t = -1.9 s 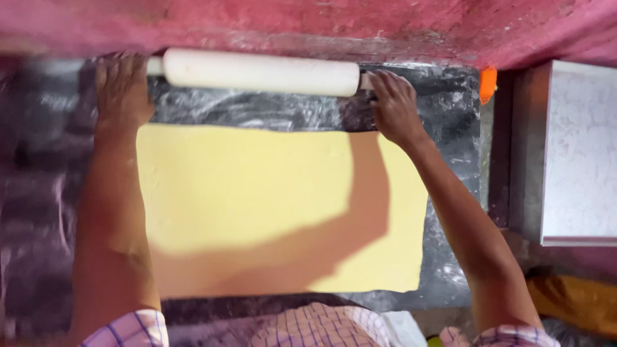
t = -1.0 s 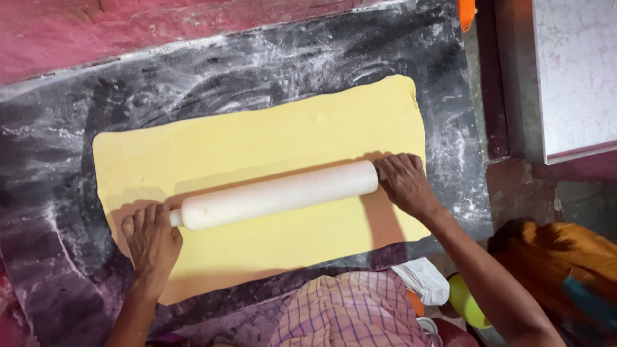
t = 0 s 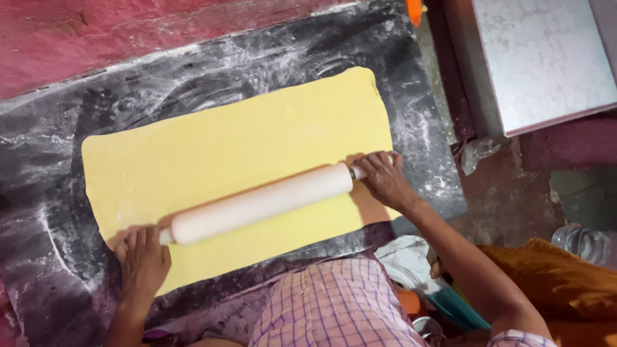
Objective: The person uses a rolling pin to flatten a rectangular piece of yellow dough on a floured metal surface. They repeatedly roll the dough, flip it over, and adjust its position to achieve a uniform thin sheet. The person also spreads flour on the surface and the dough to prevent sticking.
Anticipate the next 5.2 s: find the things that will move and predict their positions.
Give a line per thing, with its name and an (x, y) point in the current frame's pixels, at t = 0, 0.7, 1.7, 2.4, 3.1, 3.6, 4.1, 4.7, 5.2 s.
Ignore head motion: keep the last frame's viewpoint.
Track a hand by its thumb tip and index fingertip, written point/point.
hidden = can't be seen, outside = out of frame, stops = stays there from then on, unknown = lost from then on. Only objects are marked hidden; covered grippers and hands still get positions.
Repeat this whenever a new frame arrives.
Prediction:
white rolling pin: (262, 204) (250, 94) (308, 216) (285, 110) (284, 159) (291, 171) (302, 171) (294, 232) (218, 140)
left hand: (163, 245)/(154, 223) (154, 135)/(149, 122) (213, 260)/(209, 235) (193, 157)/(188, 133) (201, 207)/(190, 188) (213, 230)/(175, 220) (198, 224)/(184, 199) (181, 277)/(176, 262) (102, 176)/(91, 159)
right hand: (360, 177)/(356, 162) (347, 78)/(342, 60) (400, 193)/(394, 178) (377, 95)/(377, 73) (387, 123)/(395, 106) (419, 121)/(443, 93) (394, 140)/(398, 144) (374, 189)/(388, 200) (293, 94)/(310, 110)

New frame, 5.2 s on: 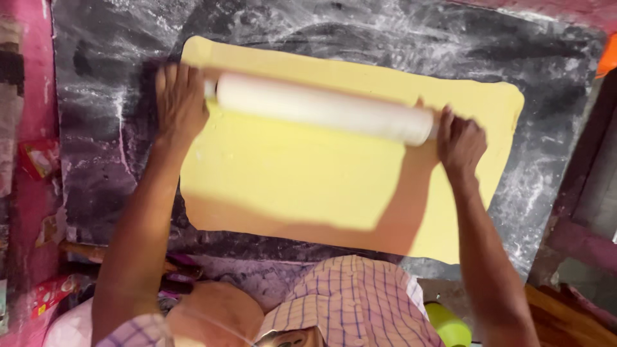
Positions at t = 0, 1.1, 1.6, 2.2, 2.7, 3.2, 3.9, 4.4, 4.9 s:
white rolling pin: (324, 109) (300, 247) (295, 150) (289, 121) (264, 223) (264, 133) (260, 145) (233, 246) (340, 183)
left hand: (197, 95)/(196, 72) (186, 250)/(188, 229) (172, 139)/(172, 117) (171, 109)/(167, 81) (145, 213)/(146, 196) (128, 138)/(125, 119) (128, 135)/(121, 112) (119, 239)/(125, 216) (226, 176)/(236, 155)
right hand: (448, 107)/(450, 132) (419, 249)/(418, 253) (425, 152)/(425, 171) (422, 151)/(425, 143) (385, 234)/(384, 243) (402, 137)/(399, 143) (397, 161)/(396, 167) (358, 271)/(362, 275) (479, 186)/(473, 204)

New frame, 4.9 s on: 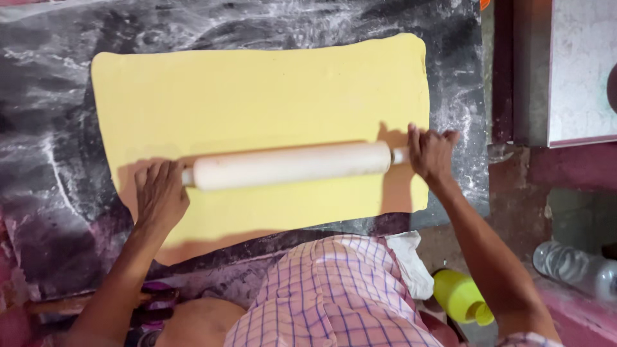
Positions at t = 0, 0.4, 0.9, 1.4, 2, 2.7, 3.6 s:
white rolling pin: (292, 166) (270, 51) (279, 121) (289, 151) (274, 70) (311, 232) (301, 42)
left hand: (175, 189)/(178, 166) (147, 74)/(146, 56) (164, 134)/(157, 121) (177, 151)/(174, 159) (162, 78)/(158, 91) (202, 240)/(198, 238) (185, 51)/(181, 61)
right hand: (410, 129)/(413, 148) (405, 20)/(404, 28) (403, 105)/(404, 110) (409, 104)/(404, 121) (399, 18)/(400, 33) (422, 186)/(419, 191) unknown

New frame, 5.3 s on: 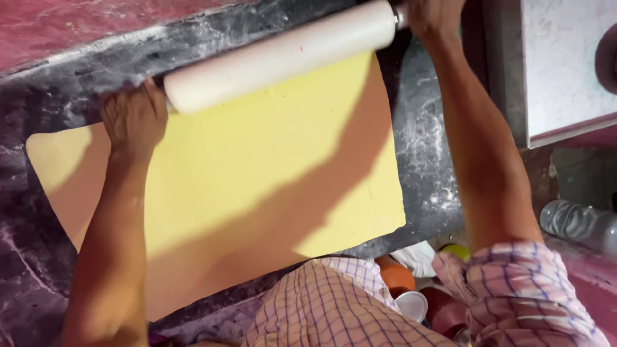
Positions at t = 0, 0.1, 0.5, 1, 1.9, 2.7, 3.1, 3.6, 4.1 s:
white rolling pin: (281, 57) (285, 77) (324, 178) (320, 227) (178, 88) (163, 169) (141, 93) (200, 206) (234, 249)
left hand: (150, 80)/(146, 100) (157, 107)/(153, 128) (211, 208)/(207, 221) (204, 243)/(203, 248) (13, 126)/(23, 140) (3, 209)/(30, 208) outside (32, 260)/(38, 256) (78, 311)/(84, 310)

